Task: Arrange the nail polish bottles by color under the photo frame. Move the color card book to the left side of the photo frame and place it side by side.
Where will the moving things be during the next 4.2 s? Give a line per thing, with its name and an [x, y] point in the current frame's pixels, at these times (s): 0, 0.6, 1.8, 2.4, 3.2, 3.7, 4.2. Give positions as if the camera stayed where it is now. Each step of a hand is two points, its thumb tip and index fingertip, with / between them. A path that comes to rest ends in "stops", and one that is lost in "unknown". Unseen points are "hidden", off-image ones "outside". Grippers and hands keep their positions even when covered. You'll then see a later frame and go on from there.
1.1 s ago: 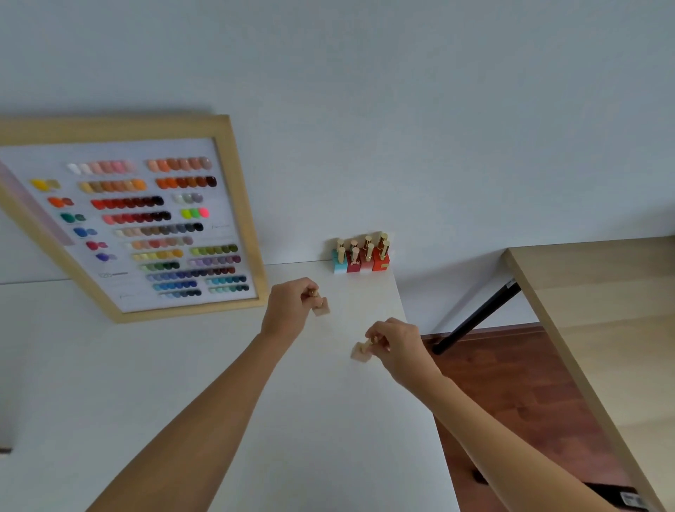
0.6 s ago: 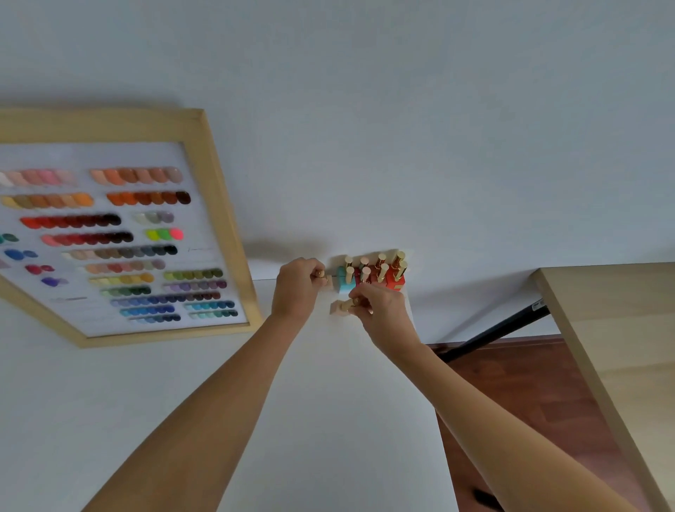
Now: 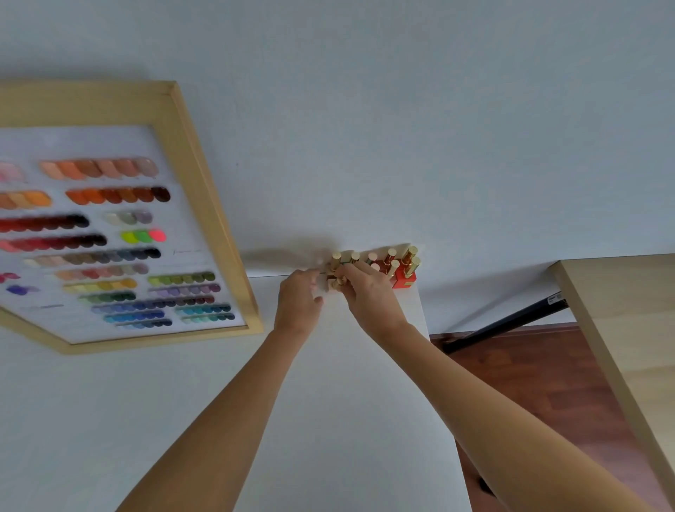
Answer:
left hand: [319, 296]/[322, 274] [338, 285]/[335, 280] [249, 379]/[248, 349] outside unknown
right hand: [346, 281]/[341, 276] [409, 294]/[419, 268] [364, 355]/[366, 327] outside outside outside outside

